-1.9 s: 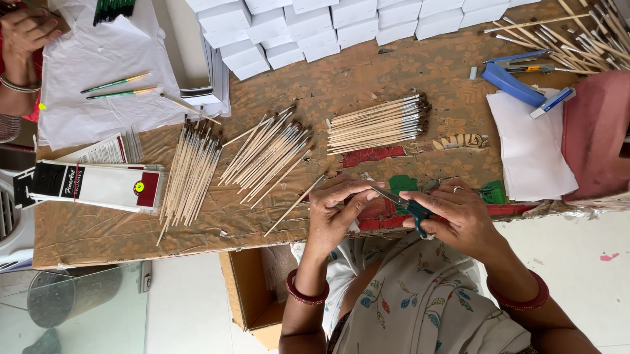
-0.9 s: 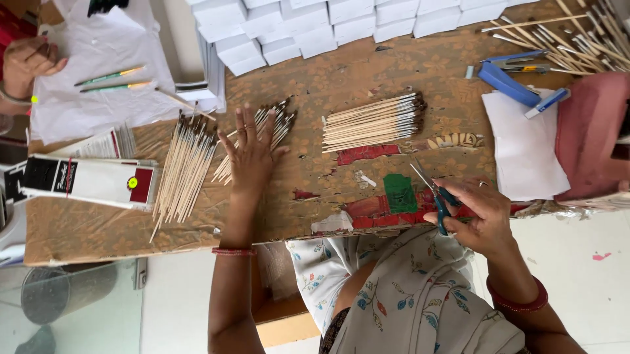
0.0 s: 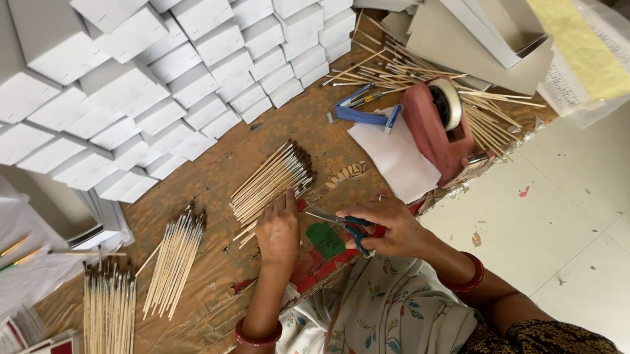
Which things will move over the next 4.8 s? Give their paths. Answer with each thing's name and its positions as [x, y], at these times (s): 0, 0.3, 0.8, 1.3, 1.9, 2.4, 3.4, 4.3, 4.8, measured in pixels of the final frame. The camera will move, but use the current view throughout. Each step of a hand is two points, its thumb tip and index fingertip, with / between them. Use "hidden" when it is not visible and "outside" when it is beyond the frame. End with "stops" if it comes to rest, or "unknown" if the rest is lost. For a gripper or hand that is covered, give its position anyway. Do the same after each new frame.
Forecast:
teal-handled scissors: [349, 226] [358, 221] [351, 221] [333, 241] [332, 247] [332, 248] [331, 247] [331, 251] [332, 244]
wooden paintbrush: hidden hidden hidden hidden hidden hidden [213, 278] [194, 289] [194, 289]
small bunch of wooden paintbrushes: [264, 222] [252, 214] [262, 244] [266, 247] [268, 256] [266, 268] hidden [264, 275] [246, 278]
left hand: [286, 209]/[286, 186] [256, 225]/[252, 199] [258, 237]/[260, 223] [272, 246]/[274, 231] [279, 248]/[282, 237] [289, 254]/[287, 242] [233, 243]/[230, 234] [283, 258]/[285, 246] [270, 251]/[274, 239]
right hand: [351, 248]/[342, 214] [356, 243]/[351, 207] [359, 240]/[348, 210] [344, 261]/[325, 230] [340, 267]/[323, 234] [341, 263]/[321, 235] [339, 268]/[321, 234] [343, 265]/[319, 238] [342, 262]/[325, 232]

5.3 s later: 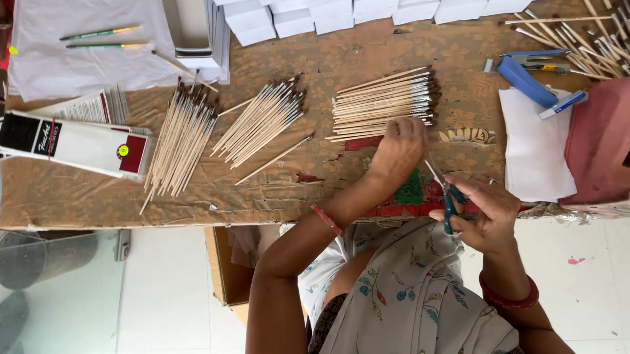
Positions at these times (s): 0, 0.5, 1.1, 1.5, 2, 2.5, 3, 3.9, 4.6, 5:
teal-handled scissors: [447, 191] [453, 192] [444, 194] [428, 197] [428, 199] [436, 195] [432, 199] [425, 202] [430, 198] [441, 196]
small bunch of wooden paintbrushes: hidden [370, 132] [368, 154] [367, 166] [361, 181] [317, 172] [350, 160] [357, 185] [331, 182] hidden
left hand: [412, 133]/[404, 126] [395, 127]/[410, 105] [374, 148]/[386, 135] [383, 164]/[392, 154] [393, 181]/[402, 168] [354, 153]/[363, 145] [362, 155]/[373, 136] [383, 185]/[393, 170] [360, 170]/[371, 164] [392, 141]/[397, 130]
right hand: [434, 216]/[448, 177] [440, 216]/[456, 177] [435, 219]/[445, 178] [423, 223]/[428, 180] [424, 222]/[429, 182] [429, 219]/[437, 180] [427, 223]/[433, 183] [420, 221]/[423, 184] [427, 219]/[430, 183] [430, 215]/[442, 178]

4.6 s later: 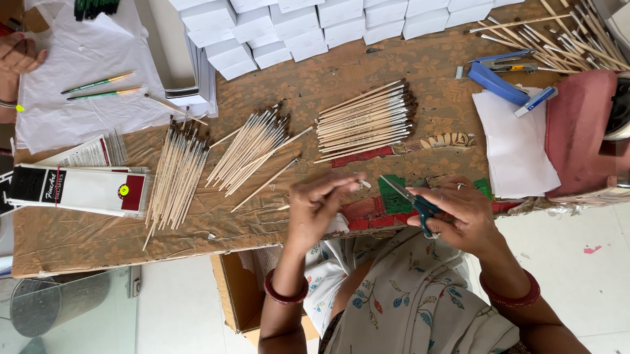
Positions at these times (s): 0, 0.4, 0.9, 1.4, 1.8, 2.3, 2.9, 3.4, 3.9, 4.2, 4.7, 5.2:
teal-handled scissors: [416, 203] [426, 200] [442, 197] [433, 194] [423, 202] [417, 204] [415, 204] [421, 202] [418, 206] [412, 206] [410, 207] [416, 206]
small bunch of wooden paintbrushes: hidden [353, 152] [354, 151] [357, 166] [359, 170] [356, 174] [351, 190] [320, 188] [338, 174] [346, 185] [343, 194] [339, 200]
left hand: [347, 182]/[356, 175] [378, 150]/[382, 139] [371, 143]/[383, 123] [358, 153]/[368, 142] [361, 168]/[366, 161] [362, 171]/[373, 162] [373, 182]/[382, 172] [355, 171]/[361, 164] [348, 175]/[358, 153] [356, 183]/[369, 169] [368, 188]/[376, 176] [368, 195]/[378, 184]
right hand: [416, 223]/[415, 188] [419, 219]/[425, 182] [428, 218]/[439, 181] [428, 218]/[435, 180] [424, 224]/[422, 186] [416, 225]/[416, 185] [414, 226]/[414, 186] [418, 226]/[419, 187] [415, 229]/[414, 189] [415, 224]/[411, 187] [410, 226]/[408, 189] [414, 224]/[414, 191]

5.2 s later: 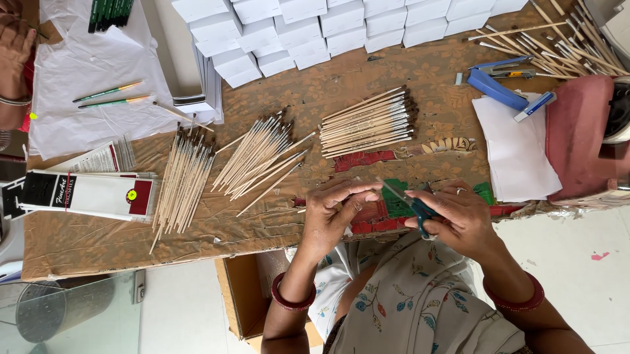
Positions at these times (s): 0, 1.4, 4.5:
teal-handled scissors: [415, 206] [414, 188] [445, 187]
pile of wooden paintbrushes: [253, 152] [266, 151] [221, 157]
left hand: [368, 195]/[377, 185] [279, 152]/[265, 140] [374, 158]/[375, 144]
right hand: [414, 224]/[413, 191] [411, 208]/[414, 176] [434, 202]/[438, 171]

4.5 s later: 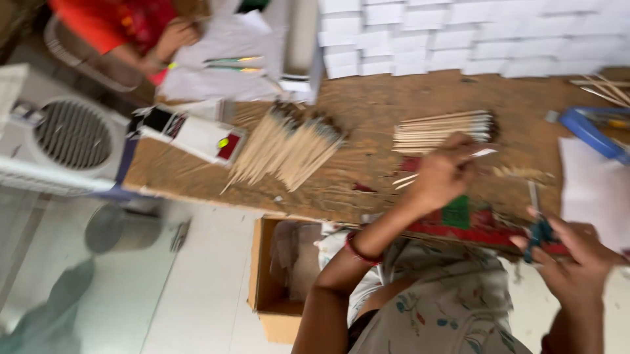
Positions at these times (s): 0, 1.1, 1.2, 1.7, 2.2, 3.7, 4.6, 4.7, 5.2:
teal-handled scissors: [538, 224] [491, 228] [491, 227] [491, 223] [501, 220] [494, 221] [527, 223] [527, 223] [517, 219]
small bunch of wooden paintbrushes: [438, 169] [440, 182] [441, 182] [438, 190] [355, 129] [387, 172] hidden hidden hidden
small bunch of wooden paintbrushes: hidden hidden hidden hidden hidden hidden [447, 126] [446, 128] [427, 153]
left hand: [476, 167]/[483, 154] [456, 184]/[467, 183] [456, 184]/[467, 185] [463, 188]/[476, 186] [388, 122]/[391, 110] [419, 165]/[430, 163] [476, 129]/[487, 114] [472, 118]/[492, 102] [429, 142]/[440, 130]
right hand: [518, 235]/[537, 206] [491, 249]/[496, 209] [489, 247]/[497, 207] [489, 240]/[496, 203] [483, 240]/[503, 204] [483, 237]/[495, 203] [505, 241]/[531, 209] [506, 242]/[531, 209] [500, 236]/[524, 207]

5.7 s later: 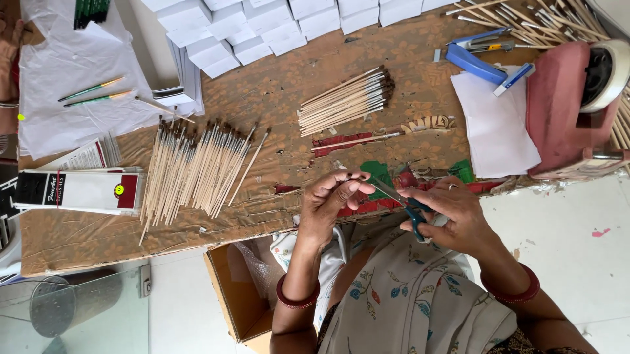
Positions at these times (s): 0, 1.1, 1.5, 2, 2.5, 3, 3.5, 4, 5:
teal-handled scissors: [408, 206] [402, 205] [412, 199] [408, 203] [403, 206] [401, 207] [411, 202] [423, 196] [402, 208]
small bunch of wooden paintbrushes: [346, 184] [336, 201] [250, 173] [341, 187] [342, 193] [336, 203] [306, 203] hidden hidden
wooden paintbrush: [358, 141] [358, 141] [358, 141] [358, 141] [358, 141] [358, 141] [358, 141] [358, 135] [338, 195]
left hand: [354, 182]/[363, 174] [359, 195]/[363, 182] [270, 142]/[273, 137] [345, 190]/[357, 171] [350, 189]/[361, 179] [358, 196]/[365, 184] [336, 181]/[343, 172] [392, 137]/[392, 121] [357, 191]/[365, 180]
right hand: [413, 225]/[404, 190] [405, 218]/[397, 187] [410, 221]/[410, 183] [412, 221]/[404, 187] [409, 223]/[397, 191] [408, 224]/[396, 192] [408, 219]/[405, 186] [413, 216]/[419, 180] [410, 223]/[397, 191]

